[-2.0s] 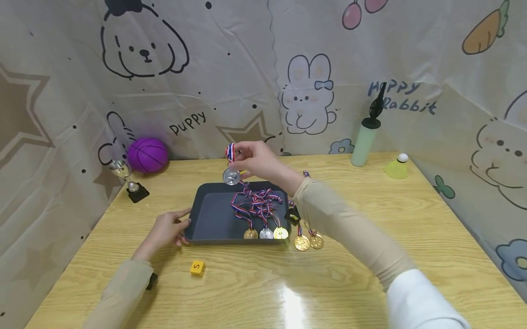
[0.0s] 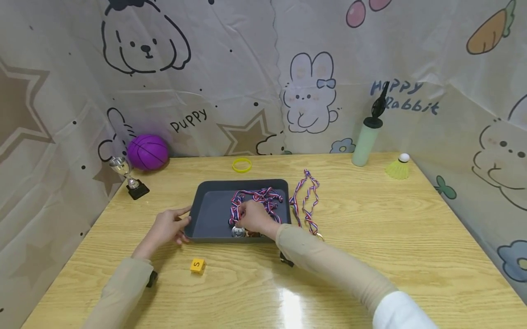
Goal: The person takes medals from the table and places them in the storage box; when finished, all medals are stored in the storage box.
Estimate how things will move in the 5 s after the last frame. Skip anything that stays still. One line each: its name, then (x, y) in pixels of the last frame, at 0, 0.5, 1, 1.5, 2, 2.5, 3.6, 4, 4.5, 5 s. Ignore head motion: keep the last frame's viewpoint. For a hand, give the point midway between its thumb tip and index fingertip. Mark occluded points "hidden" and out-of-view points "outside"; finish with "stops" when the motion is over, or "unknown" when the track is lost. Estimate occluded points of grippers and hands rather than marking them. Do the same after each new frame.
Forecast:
bronze medal with striped ribbon: (318, 241) (318, 241) (318, 241) (318, 241) (318, 241) (318, 241) (318, 240) (318, 239) (324, 235) (326, 225)
right hand: (239, 222) (238, 228) (238, 230) (238, 226) (253, 222) (292, 204) (309, 224) (309, 223) (321, 218) (322, 208)

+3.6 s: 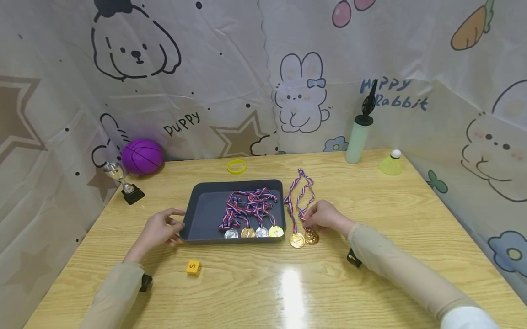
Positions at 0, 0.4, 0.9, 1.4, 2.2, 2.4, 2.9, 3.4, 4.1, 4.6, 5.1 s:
bronze medal with striped ribbon: (311, 238) (312, 237) (317, 233) (319, 222) (323, 204) (319, 200) (296, 184) (231, 191) (214, 184) (212, 217) (215, 230)
right hand: (303, 223) (304, 222) (315, 216) (316, 206) (318, 187) (315, 182) (290, 167) (229, 173) (216, 169) (214, 200) (216, 213)

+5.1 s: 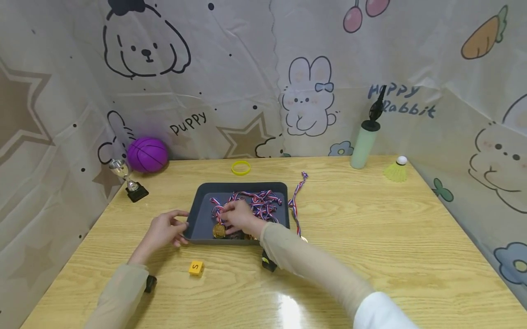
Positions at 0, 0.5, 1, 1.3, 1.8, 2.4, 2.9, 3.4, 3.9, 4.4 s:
right hand: (220, 214) (220, 219) (221, 220) (220, 219) (223, 208) (288, 197) (298, 220) (297, 225) (298, 223) (299, 220)

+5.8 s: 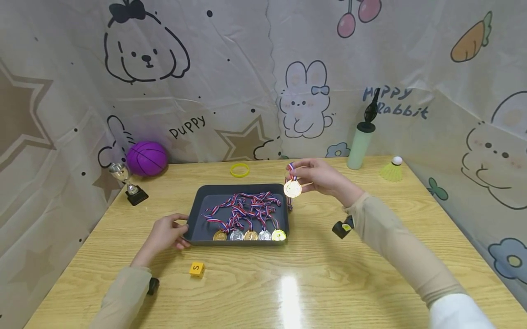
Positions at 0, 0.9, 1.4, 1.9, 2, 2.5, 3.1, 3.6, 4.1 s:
gold medal with striped ribbon: (292, 188) (246, 178) (208, 187) (200, 208) (203, 212) (202, 230) (202, 235) stops
right hand: (288, 172) (244, 158) (208, 165) (203, 185) (205, 191) (204, 211) (206, 218) stops

